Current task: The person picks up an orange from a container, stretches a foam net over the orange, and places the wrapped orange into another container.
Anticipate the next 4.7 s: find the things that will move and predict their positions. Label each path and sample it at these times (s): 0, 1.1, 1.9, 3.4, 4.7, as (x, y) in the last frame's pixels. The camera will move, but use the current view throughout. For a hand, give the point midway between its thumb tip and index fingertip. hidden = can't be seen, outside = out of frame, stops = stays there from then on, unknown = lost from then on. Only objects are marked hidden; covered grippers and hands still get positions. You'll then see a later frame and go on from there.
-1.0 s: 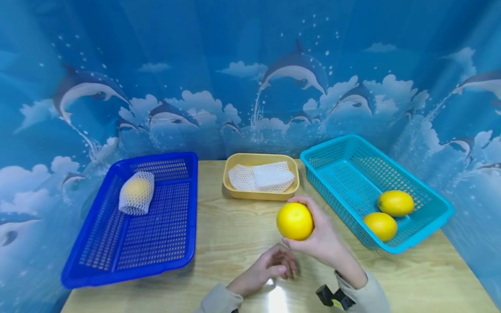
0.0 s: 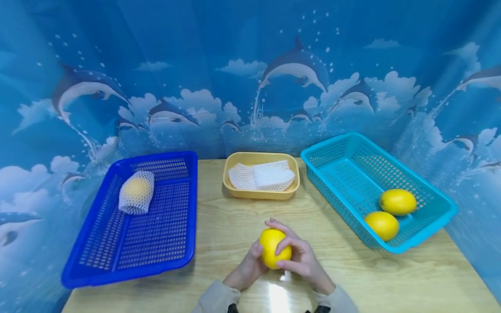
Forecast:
white foam net: (272, 173) (272, 173) (272, 173) (269, 174) (270, 157)
left hand: (273, 236) (280, 250) stops
right hand: (275, 256) (280, 247) (283, 240) (272, 174) (278, 158)

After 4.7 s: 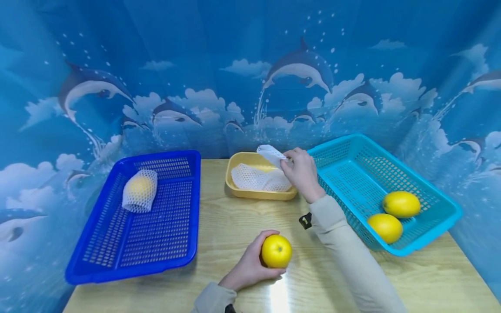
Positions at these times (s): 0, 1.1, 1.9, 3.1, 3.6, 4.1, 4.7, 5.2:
white foam net: (273, 157) (291, 160) (281, 210) (275, 234) (275, 234) (281, 243) (279, 248) (276, 250)
left hand: (282, 252) (266, 225) (267, 218) (269, 226) (262, 226) (254, 220) (255, 230) (258, 234)
right hand: (281, 158) (295, 173) (287, 227) (286, 223) (292, 229) (297, 224) (290, 229) (288, 236)

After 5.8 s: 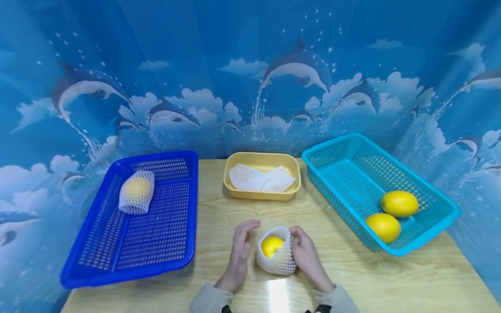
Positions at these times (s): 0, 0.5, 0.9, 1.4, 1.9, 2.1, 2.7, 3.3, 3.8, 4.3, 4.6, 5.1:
orange: (274, 250) (275, 250) (266, 245) (267, 245) (262, 242) (260, 241) (265, 245) (266, 246) (270, 244) (270, 239) (263, 242) (240, 244)
white foam net: (276, 251) (276, 251) (269, 247) (269, 247) (265, 246) (264, 247) (267, 250) (267, 250) (270, 247) (270, 244) (263, 246) (241, 247)
left hand: (256, 232) (281, 249) (274, 243) (274, 244) (266, 240) (263, 240) (263, 239) (265, 238) (263, 232) (263, 232) (259, 238) (234, 236)
right hand: (287, 236) (285, 233) (278, 233) (277, 233) (280, 232) (278, 233) (272, 242) (275, 243) (278, 240) (275, 238) (269, 242) (259, 222)

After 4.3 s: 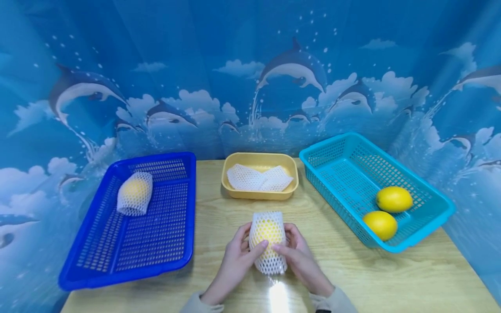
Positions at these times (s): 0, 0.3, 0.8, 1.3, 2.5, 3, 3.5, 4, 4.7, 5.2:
orange: (267, 237) (260, 239) (237, 241) (202, 234) hidden (168, 184) (170, 185) (169, 185) (166, 187) (164, 188)
white foam net: (268, 243) (261, 245) (239, 246) (203, 238) hidden (168, 187) (170, 189) (169, 188) stops
left hand: (261, 231) (257, 237) (232, 235) (197, 224) unknown
right hand: (273, 237) (267, 241) (257, 221) (211, 208) (193, 207) (194, 206) (193, 206) (193, 207) (214, 206) (259, 195)

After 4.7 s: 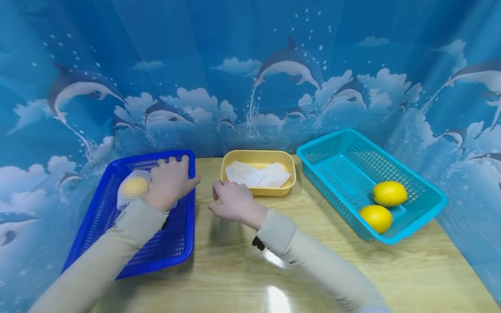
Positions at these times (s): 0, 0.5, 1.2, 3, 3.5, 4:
orange: (390, 193) (390, 193) hidden (385, 193) (382, 189) (379, 185)
left hand: (191, 168) (229, 172) (294, 157) (329, 190) stops
right hand: (213, 202) (258, 190) (320, 160) (382, 195) unknown

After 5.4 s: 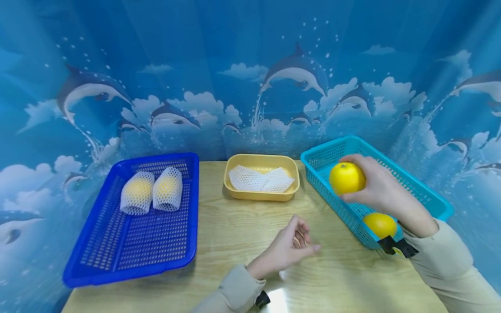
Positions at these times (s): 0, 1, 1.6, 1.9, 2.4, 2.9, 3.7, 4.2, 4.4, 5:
orange: (347, 179) (299, 236) (282, 253) stops
white foam net: (247, 179) (247, 179) (247, 179) (247, 179) (247, 179) (247, 179) (247, 179) (246, 178) (247, 177) (253, 170)
left hand: (314, 240) (284, 253) (285, 249) (287, 250) stops
right hand: (340, 178) (294, 238) (280, 256) (280, 255) (285, 255) (289, 237) (264, 176) (256, 178) (257, 181) (265, 173)

